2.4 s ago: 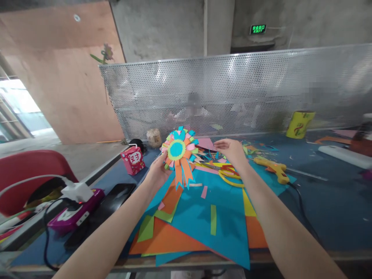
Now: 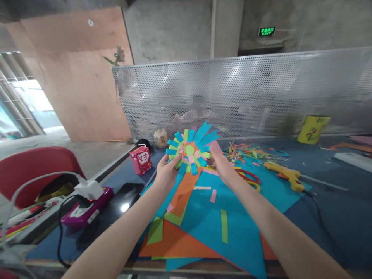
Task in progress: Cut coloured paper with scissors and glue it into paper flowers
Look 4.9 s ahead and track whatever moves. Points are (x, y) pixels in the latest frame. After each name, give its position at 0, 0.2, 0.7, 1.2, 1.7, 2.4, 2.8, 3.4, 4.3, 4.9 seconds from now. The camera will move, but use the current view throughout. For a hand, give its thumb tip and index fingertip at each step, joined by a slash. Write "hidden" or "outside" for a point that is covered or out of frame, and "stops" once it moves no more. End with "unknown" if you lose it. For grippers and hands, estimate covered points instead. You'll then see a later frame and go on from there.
multicoloured paper flower rosette: (190, 150) (193, 151) (198, 151) (198, 149) (192, 155) (189, 158) (191, 155) (193, 156) (191, 153) (185, 155)
left hand: (183, 155)/(177, 153) (184, 155)/(180, 151) (131, 191)/(129, 184) (134, 195)/(115, 170) (133, 198)/(111, 173) (144, 185)/(129, 166) (172, 150)/(169, 147) (164, 152)/(159, 147) (182, 161)/(180, 161) (166, 160)/(176, 161)
right hand: (209, 148)/(206, 149) (200, 157)/(200, 159) (203, 156)/(205, 157) (204, 155)/(205, 156) (198, 160)/(200, 164) (196, 161)/(198, 166) (198, 158)/(200, 163) (199, 160)/(202, 164) (198, 160)/(203, 172) (205, 164)/(190, 156)

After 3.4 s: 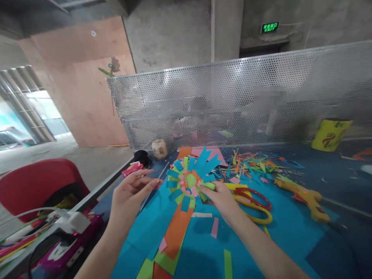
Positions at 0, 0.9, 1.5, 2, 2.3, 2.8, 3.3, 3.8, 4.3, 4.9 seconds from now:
multicoloured paper flower rosette: (191, 180) (189, 177) (181, 180) (178, 180) (177, 179) (179, 178) (183, 180) (189, 185) (183, 189) (184, 193)
left hand: (155, 180)/(151, 171) (176, 190)/(175, 187) (158, 187)/(171, 187) (174, 193)/(172, 183) (173, 190)/(170, 176) (174, 192)/(169, 176) (178, 195)/(170, 179) (180, 195)/(178, 185) (166, 184)/(164, 186) (164, 184)/(164, 191)
right hand: (197, 185)/(201, 189) (196, 185)/(202, 199) (205, 191)/(187, 181) (204, 178)/(196, 180) (196, 187)/(199, 190) (200, 183)/(202, 188) (208, 176)/(203, 173) (202, 182)/(206, 174) (198, 188)/(200, 185) (196, 189)/(202, 190)

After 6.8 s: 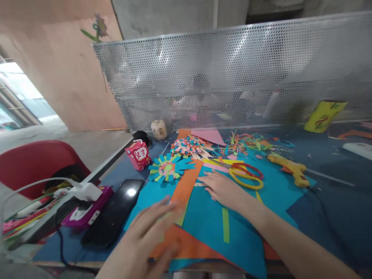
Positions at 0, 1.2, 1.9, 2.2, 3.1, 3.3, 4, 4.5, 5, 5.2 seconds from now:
long blue paper sheet: (150, 197) (178, 152) (201, 149) (204, 151) (185, 141) (184, 140) (180, 138) (176, 134) (180, 141) (176, 145)
scissors with yellow and red handles: (238, 170) (238, 170) (238, 170) (238, 170) (230, 165) (230, 165) (236, 154) (227, 155) (217, 167) (216, 166)
left hand: (173, 232)/(175, 206) (153, 141)/(148, 139) (178, 150)/(173, 158) (185, 154)/(178, 159) (180, 154)/(170, 162) (180, 154)/(169, 163) (178, 152)/(170, 163) (176, 151)/(174, 163) (179, 153)/(173, 164) (177, 151)/(173, 159)
right hand: (207, 186)/(197, 181) (207, 174)/(201, 169) (224, 151)/(218, 166) (219, 154)/(220, 167) (234, 168)/(238, 164) (239, 172)/(239, 166) (238, 161)/(242, 157) (221, 163)/(226, 159) (211, 175)/(216, 172) (211, 174)/(218, 175)

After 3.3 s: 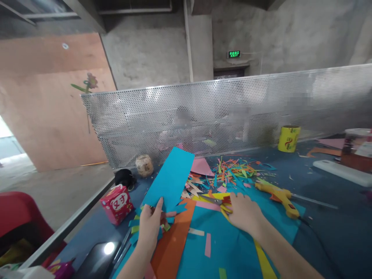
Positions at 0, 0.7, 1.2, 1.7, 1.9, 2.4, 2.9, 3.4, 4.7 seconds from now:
long blue paper sheet: (170, 181) (165, 180) (161, 175) (166, 183) (161, 189) (163, 167) (164, 170) (177, 176) (185, 177)
scissors with yellow and red handles: (221, 203) (225, 190) (215, 195) (207, 210) (205, 209) (205, 214) (209, 211) stops
left hand: (166, 197)/(154, 210) (164, 196)/(156, 211) (161, 196)/(160, 211) (164, 198)/(159, 212) (163, 196)/(158, 205) (157, 194)/(151, 208) (158, 194)/(154, 202) (165, 196)/(160, 207) (171, 199)/(171, 200)
right hand: (232, 210)/(231, 201) (229, 196)/(231, 190) (211, 204)/(216, 196) (202, 221)/(207, 215) (202, 219)/(210, 219) (203, 221)/(212, 224) (205, 219)/(213, 220) (204, 221)/(212, 223) (204, 218)/(220, 224)

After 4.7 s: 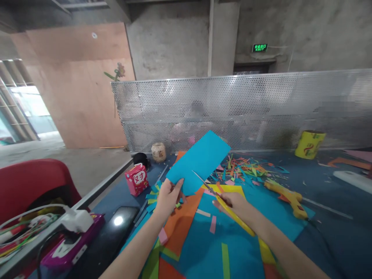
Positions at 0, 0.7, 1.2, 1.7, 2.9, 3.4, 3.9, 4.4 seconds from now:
long blue paper sheet: (199, 162) (199, 168) (199, 172) (193, 172) (201, 181) (198, 179) (199, 176) (200, 176)
left hand: (185, 179)/(184, 181) (189, 182)/(188, 192) (193, 186)/(191, 195) (187, 181)/(185, 187) (182, 180)/(181, 175) (180, 178)/(179, 174) (187, 181)/(179, 175) (189, 184)/(183, 175)

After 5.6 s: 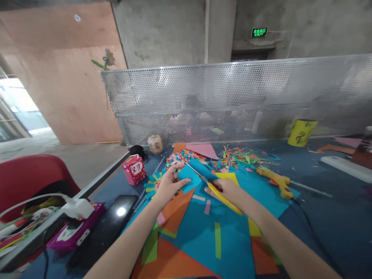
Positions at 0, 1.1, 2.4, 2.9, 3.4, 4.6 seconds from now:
long blue paper sheet: (198, 170) (198, 190) stops
scissors with yellow and red handles: (211, 184) (220, 184) (210, 187) (210, 184) (209, 185) (209, 187)
small blue paper square: hidden (188, 176) (192, 173) (180, 162) (178, 165) (183, 171)
left hand: (191, 180)/(186, 167) (188, 173)/(184, 172) (189, 176)/(186, 181) (183, 169)/(179, 170) (183, 170)/(177, 179) (191, 175)/(188, 180)
right hand: (204, 190)/(213, 195) (217, 185)/(220, 183) (203, 191)/(206, 191) (203, 189)/(207, 192) (202, 191)/(205, 192) (202, 192)/(209, 196)

